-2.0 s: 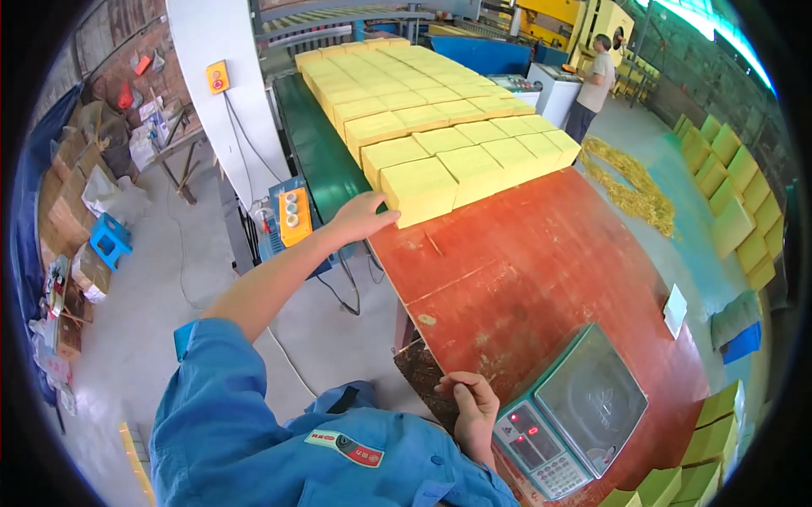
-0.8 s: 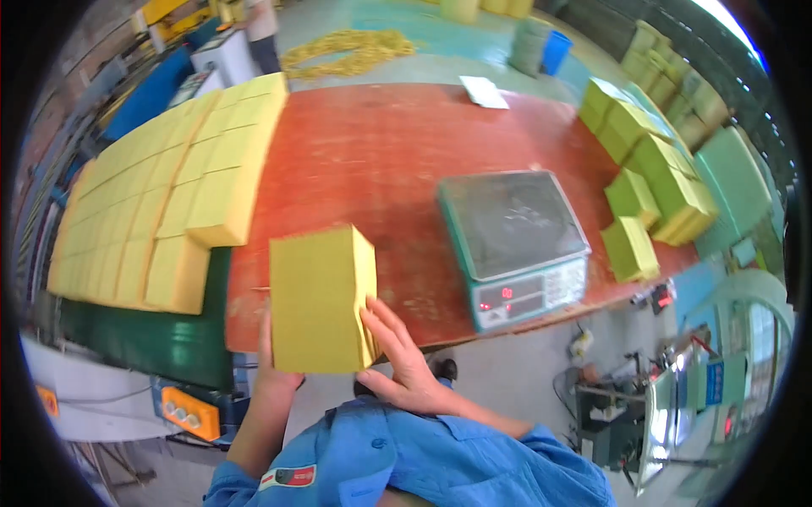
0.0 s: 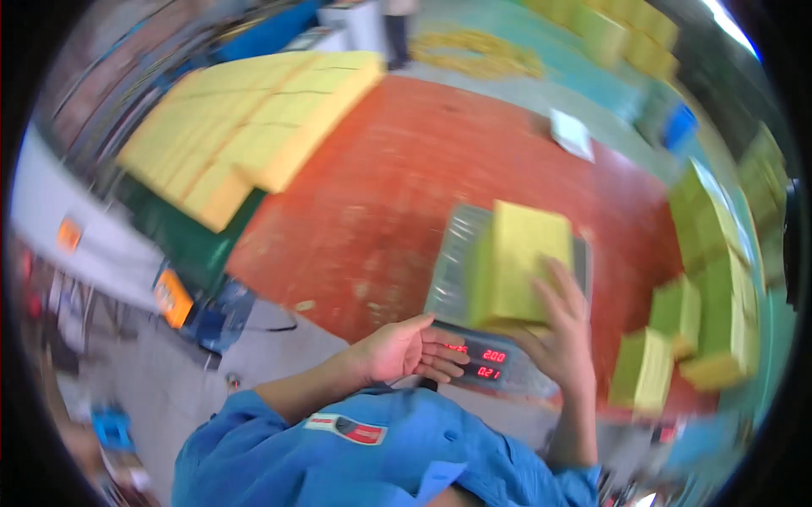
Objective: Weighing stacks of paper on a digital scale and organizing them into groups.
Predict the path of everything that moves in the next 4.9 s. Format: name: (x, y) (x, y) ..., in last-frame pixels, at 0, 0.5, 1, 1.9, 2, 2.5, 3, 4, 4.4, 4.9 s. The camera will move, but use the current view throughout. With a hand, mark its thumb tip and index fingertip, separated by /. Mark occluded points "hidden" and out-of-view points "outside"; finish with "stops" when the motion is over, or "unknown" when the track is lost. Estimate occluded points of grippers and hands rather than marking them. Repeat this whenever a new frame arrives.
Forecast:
yellow paper stack: (520, 269) (481, 246) (481, 246) (481, 246) (481, 246) (481, 246) (481, 246) (481, 246) (481, 246) (463, 284)
yellow paper stack: (273, 156) (273, 156) (287, 157) (311, 298) (306, 304) (288, 314) (491, 190) (499, 199) (498, 208) (506, 201)
left hand: (425, 305)/(458, 335) (250, 185)/(256, 187) (299, 160)/(282, 132) (263, 308)/(272, 306) (267, 312)/(286, 307) (260, 322)/(280, 309) (441, 153)/(470, 166) (468, 155)/(479, 175) (459, 159)/(477, 180) (457, 198)/(477, 199)
right hand: (532, 321)/(545, 274) (603, 339)/(586, 330) (587, 343)/(578, 331) (326, 305)/(338, 273) (321, 315)/(335, 282) (326, 326)/(345, 304) (547, 214)/(526, 208) (548, 222)/(526, 225) (545, 230)/(532, 228) (543, 236)/(532, 220)

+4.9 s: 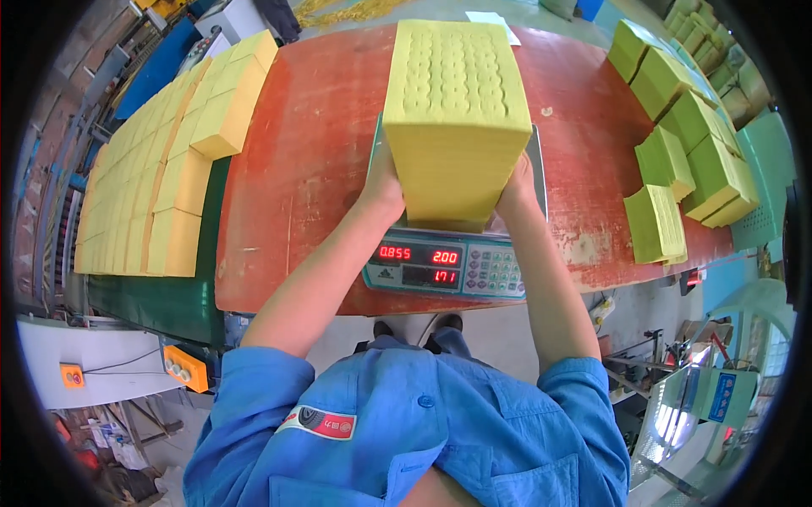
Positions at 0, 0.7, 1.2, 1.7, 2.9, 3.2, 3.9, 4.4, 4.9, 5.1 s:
yellow paper stack: (450, 203) (456, 167) (456, 167) (456, 167) (533, 191) (576, 184) (586, 193) (607, 126) (600, 73) (608, 70)
yellow paper stack: (457, 101) (465, 101) (465, 101) (465, 101) (554, 109) (583, 108) (605, 132) (618, 77) (607, 36) (620, 37)
left hand: (405, 120)/(423, 115) (264, 240)/(280, 235) (256, 250)/(279, 244) (262, 214)/(284, 206) (548, 74)/(550, 108) (574, 78)/(572, 99) (591, 132)/(579, 144) (616, 75)/(597, 85) (608, 28)/(592, 39) (615, 22)/(606, 35)
right hand: (507, 123)/(487, 113) (592, 212)/(580, 204) (576, 232)/(566, 227) (572, 234)/(564, 231) (559, 184)/(544, 181) (602, 166)/(584, 158) (610, 200)/(605, 188) (692, 268)/(697, 256) (685, 272)/(688, 264) (691, 264)/(693, 261)

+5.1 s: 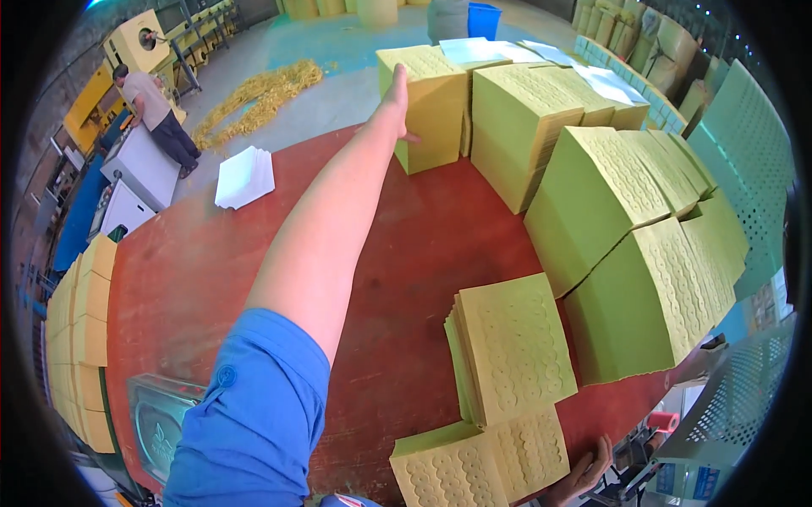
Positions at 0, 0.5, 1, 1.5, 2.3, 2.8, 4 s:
yellow paper stack: (431, 146) (415, 133) stops
yellow paper stack: (90, 340) (90, 340) (90, 340) (90, 348) (133, 448) (163, 496) (160, 494)
left hand: (400, 65)/(410, 90) (407, 258)/(391, 229) (143, 403)/(137, 367) (91, 360)/(76, 342) (143, 469)/(126, 445) outside/(166, 498) (142, 497)/(129, 480)
right hand: (593, 450)/(602, 440) (590, 442)/(603, 425) outside (172, 495)/(162, 483) (154, 489)/(141, 481) (169, 506)/(161, 486) (184, 496)/(183, 468)

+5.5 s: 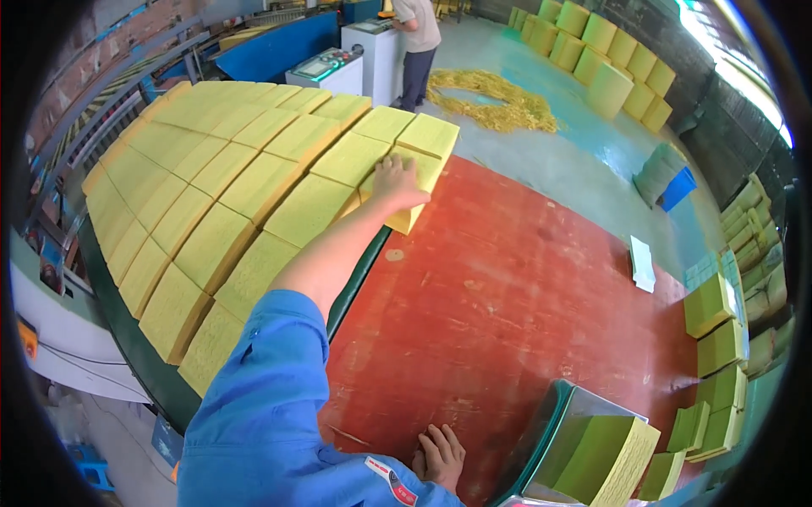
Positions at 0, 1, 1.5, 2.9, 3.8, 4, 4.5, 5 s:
yellow paper stack: (606, 460) (606, 460) (606, 460) (606, 460) (606, 460) (606, 460) (585, 482) (600, 445)
yellow paper stack: (403, 188) (403, 489) (392, 503) (661, 454) (662, 467) (662, 468) (648, 447) (660, 407)
left hand: (424, 198)/(410, 161) (349, 496)/(336, 471) outside/(365, 487) (671, 447)/(647, 418) (671, 452)/(645, 427) (670, 453)/(645, 431) (609, 430)/(605, 410) (605, 400)/(595, 379)
right hand: (418, 453)/(421, 438) (433, 506)/(444, 478) outside/(431, 494) (657, 451)/(653, 436) (654, 456)/(650, 440) (652, 456)/(649, 441) (645, 456)/(641, 434) (650, 413)/(642, 394)

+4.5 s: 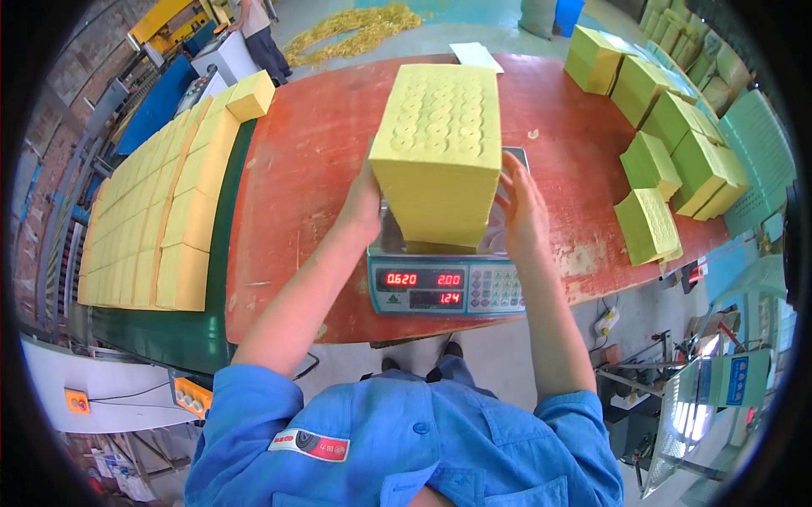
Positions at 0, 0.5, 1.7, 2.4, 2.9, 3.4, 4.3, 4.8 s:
yellow paper stack: (440, 223) (449, 185) (452, 183) (452, 183) (441, 178) (488, 200) (603, 118) (608, 128)
yellow paper stack: (438, 134) (443, 103) (450, 119) (450, 119) (436, 110) (496, 123) (595, 72) (611, 84)
left hand: (379, 146)/(400, 145) (384, 135)/(397, 136) (281, 315)/(264, 300) (285, 143)/(300, 142) (393, 87)/(400, 106) (490, 87)/(491, 112) (600, 60)/(593, 70) (617, 77)/(609, 91)
right hand: (512, 170)/(499, 156) (493, 132)/(477, 126) (560, 268)/(562, 258) (547, 282)/(552, 264) (547, 274)/(551, 254) (530, 175)/(512, 181) (613, 92)/(600, 99) (620, 105)/(609, 108)

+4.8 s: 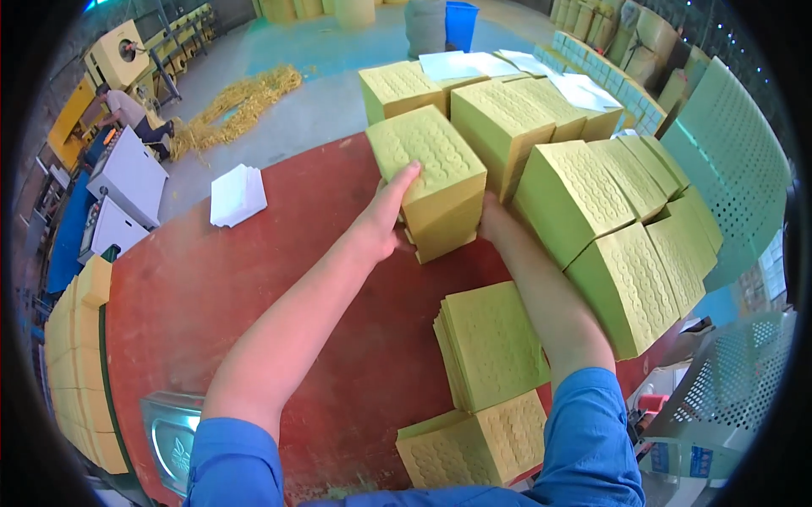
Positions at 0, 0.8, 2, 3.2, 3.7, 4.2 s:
yellow paper stack: (444, 229) (453, 206) (448, 188) stops
yellow paper stack: (428, 162) (443, 138) (458, 142) stops
left hand: (409, 165)/(418, 183) (433, 128)/(431, 148) (174, 384)/(182, 361) unknown
right hand: (463, 181)/(449, 189) (488, 227)/(491, 213) (423, 504)/(394, 483) outside (183, 493)/(172, 479) (185, 499)/(184, 487)

